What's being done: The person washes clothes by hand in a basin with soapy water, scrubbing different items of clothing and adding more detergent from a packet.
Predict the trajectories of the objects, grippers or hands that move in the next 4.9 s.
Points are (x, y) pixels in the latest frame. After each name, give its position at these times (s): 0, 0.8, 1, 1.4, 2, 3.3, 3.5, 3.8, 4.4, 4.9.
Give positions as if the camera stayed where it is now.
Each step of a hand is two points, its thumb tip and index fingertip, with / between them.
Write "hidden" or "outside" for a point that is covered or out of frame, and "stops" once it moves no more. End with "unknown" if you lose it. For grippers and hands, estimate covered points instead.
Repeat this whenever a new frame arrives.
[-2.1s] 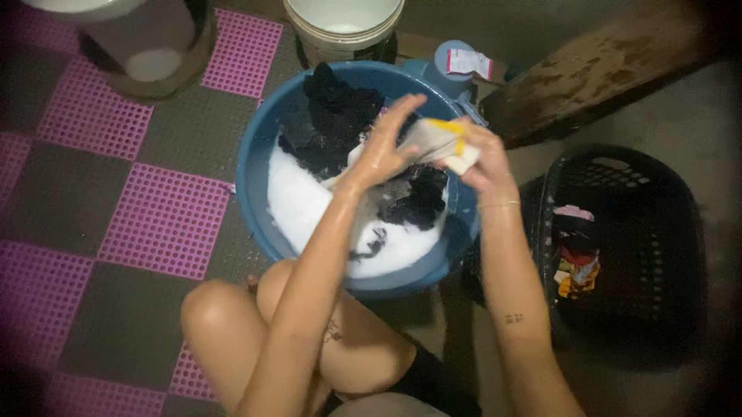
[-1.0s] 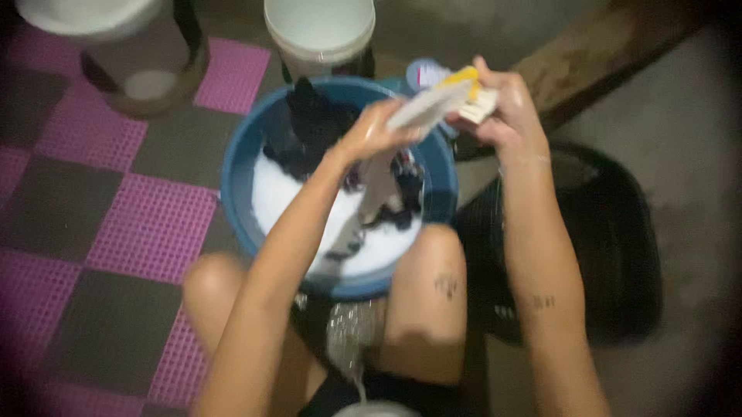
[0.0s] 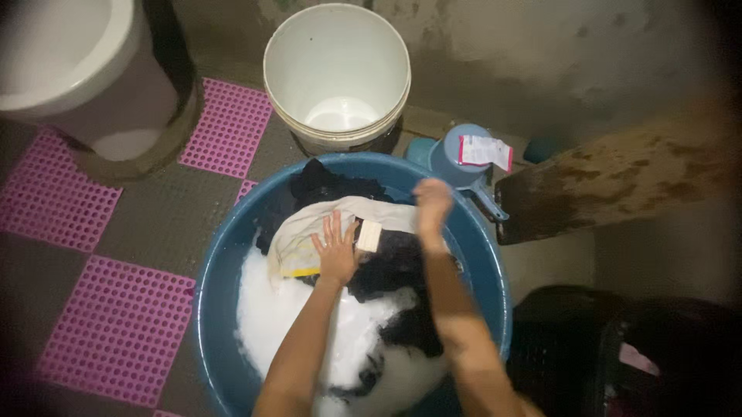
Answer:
white cloth with yellow trim: (319, 229) (312, 227) (302, 252) stops
pink and white detergent packet: (485, 152) (438, 163) (368, 215) (316, 216) (318, 186) (418, 203) (411, 239) (418, 228) (376, 257) (392, 287)
left hand: (362, 249)/(354, 221) (365, 245)/(354, 214) (345, 216)/(337, 183) (296, 200)/(297, 188) (261, 193)/(257, 177) (325, 206)/(320, 197) (359, 210)/(370, 218) (373, 215)/(388, 214) (376, 238)/(383, 236) (377, 267)/(373, 245)
right hand: (426, 187)/(423, 186) (454, 161)/(457, 167) (375, 205)/(386, 199) (337, 232)/(345, 207) (379, 170)/(382, 168) (458, 212)/(455, 204) (454, 232)/(450, 226) (445, 261)/(452, 259) (416, 296)/(406, 279) (397, 275)/(384, 272)

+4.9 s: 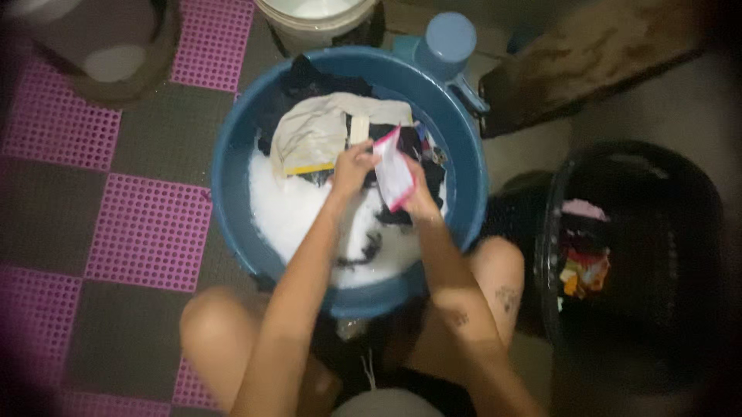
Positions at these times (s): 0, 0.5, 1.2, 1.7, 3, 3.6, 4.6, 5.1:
white cloth with yellow trim: (319, 130) (319, 130) (319, 130) (319, 130) (355, 118) (348, 119) (343, 209) (354, 209)
cream soap bar: (359, 130) (359, 130) (359, 130) (359, 130) (359, 130) (359, 130) (376, 162) (388, 185)
pink and white detergent packet: (393, 170) (361, 186) (360, 242) (360, 200) (610, 121) hidden hidden hidden
left hand: (379, 159)/(375, 142) (360, 182)/(368, 176) (346, 223)/(347, 223) (353, 185)/(354, 182) (427, 152)/(424, 130) (400, 138)/(402, 129) (357, 245)/(347, 235) (361, 192)/(367, 189)
right hand: (397, 162)/(386, 161) (372, 180)/(361, 184) (353, 223)/(348, 222) (365, 186)/(362, 182) (613, 118)/(622, 120) (510, 152)/(511, 148) (355, 238)/(355, 226) (374, 192)/(371, 180)

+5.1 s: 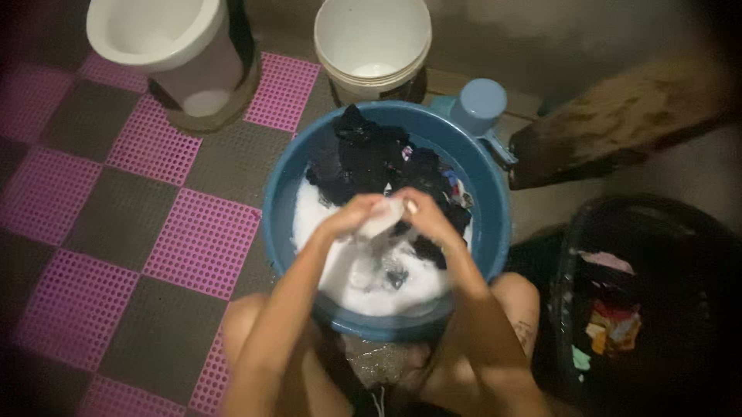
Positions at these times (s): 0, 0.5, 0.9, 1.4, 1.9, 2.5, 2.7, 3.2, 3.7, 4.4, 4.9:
white cloth with yellow trim: (379, 220) (384, 186) (371, 180) (347, 158) (366, 170) (370, 180) (380, 185) (349, 189) (355, 177) (374, 195) (373, 199)
cream soap bar: (410, 206) (405, 198) (376, 205) (335, 214) (388, 172) hidden hidden hidden hidden hidden (431, 173)
left hand: (385, 213)/(391, 211) (375, 165)/(382, 175) (355, 173)/(374, 157) (314, 153)/(337, 136) (344, 149)/(353, 145) (356, 172)/(364, 167) (353, 167)/(364, 162) (346, 169)/(358, 164) (337, 162)/(349, 159) (359, 164)/(372, 167) (368, 170)/(377, 171)
right hand: (397, 213)/(395, 202) (385, 196)/(396, 192) (384, 176)/(384, 178) (325, 208)/(334, 196) (371, 162)/(384, 154) (337, 179)/(341, 177) (335, 192)/(338, 183) (353, 155)/(357, 142) (330, 180)/(330, 163) (402, 150)/(395, 153) (372, 164)/(377, 179)

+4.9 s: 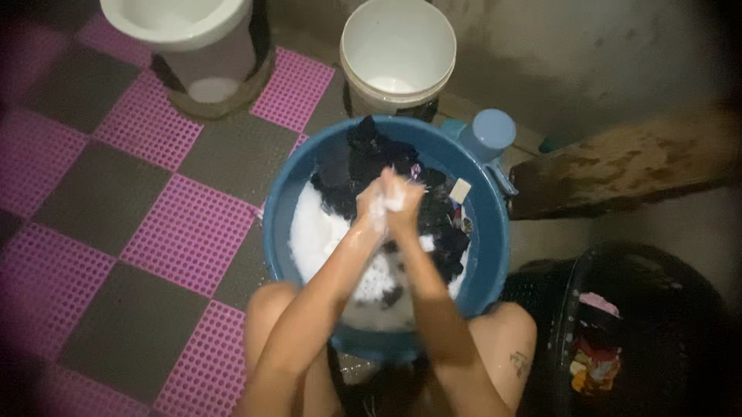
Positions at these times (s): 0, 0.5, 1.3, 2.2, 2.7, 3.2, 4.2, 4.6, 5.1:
white cloth with yellow trim: (385, 208) (396, 206) (383, 217) (386, 212) (414, 193) (405, 209) (423, 216) (420, 196) (411, 192)
left hand: (383, 179)/(392, 182) (412, 188)/(416, 187) (397, 183)/(404, 189) (406, 197)/(401, 189) (404, 177)/(401, 179) (419, 197)/(422, 197) (440, 231)/(448, 217) (409, 183)/(404, 180) (400, 179)/(389, 183)
right hand: (394, 175)/(395, 190) (415, 168)/(404, 172) (402, 162)/(404, 181) (395, 186)/(393, 203) (452, 173)/(437, 167) (433, 173)/(417, 177) (433, 207)/(417, 207) (454, 178)/(436, 180) (430, 160)/(432, 161)

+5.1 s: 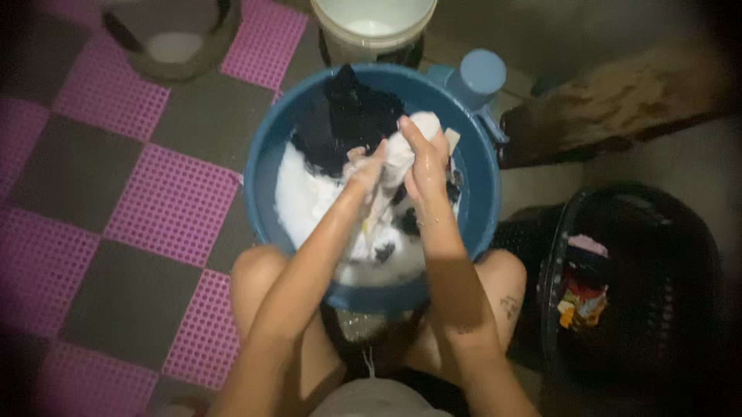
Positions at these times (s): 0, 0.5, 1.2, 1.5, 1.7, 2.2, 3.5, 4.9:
white cloth with yellow trim: (397, 160) (406, 187) (377, 167) (382, 162) (412, 175) (577, 274) stops
cream soap bar: (451, 139) (451, 139) (451, 139) (451, 139) (451, 139) (451, 139) (397, 196) (574, 167)
black garment: (408, 214) (408, 214) (408, 214) (408, 214) (408, 214) (408, 214) (393, 220) (458, 218)
left hand: (384, 147)/(373, 153) (400, 159)/(407, 156) (365, 141)/(371, 139) (368, 138)/(365, 149) (409, 153)/(405, 162) (527, 186)/(530, 167) (362, 231)/(360, 219) (373, 60)/(373, 64)
right hand: (410, 124)/(412, 125) (440, 175)/(412, 160) (372, 143)/(375, 144) (391, 139)/(393, 153) (431, 153)/(432, 170) (578, 201)/(593, 193) (407, 205)/(406, 195) (576, 100)/(534, 100)

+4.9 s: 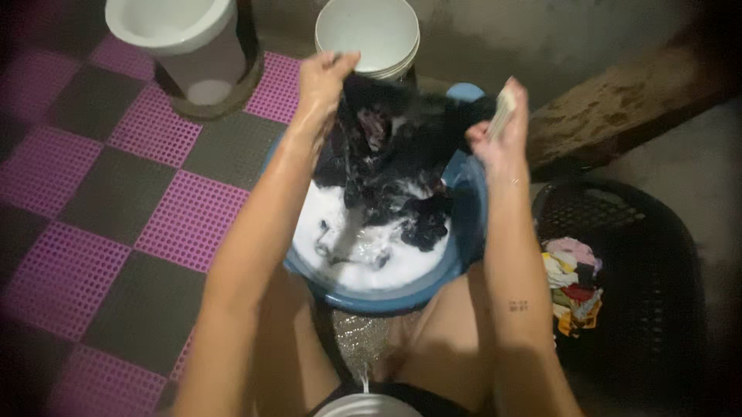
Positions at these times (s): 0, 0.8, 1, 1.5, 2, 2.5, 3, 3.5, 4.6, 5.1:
cream soap bar: (501, 116) (378, 237) (388, 257) (348, 250) (366, 197) (388, 132) hidden hidden (346, 249) hidden
black garment: (400, 139) (355, 208) (363, 210) (372, 199) (361, 226) (361, 155) (372, 192) (367, 179) (363, 196) (374, 198)
left hand: (354, 47)/(357, 54) (352, 172)/(351, 165) (354, 173)/(356, 168) (369, 196)/(374, 188) (374, 196)/(379, 188) (375, 117)/(381, 110) (385, 182)/(391, 178) (378, 175)/(385, 175) (373, 190)/(380, 194) (371, 186)/(379, 189)
right hand: (520, 83)/(496, 93) (376, 219)/(368, 222) (381, 231)/(381, 234) (341, 216)/(341, 217) (377, 180)/(379, 171) (406, 95)/(421, 73) (376, 160)/(384, 153) (380, 163)/(377, 161) (325, 224)/(339, 229) (397, 163)/(392, 160)

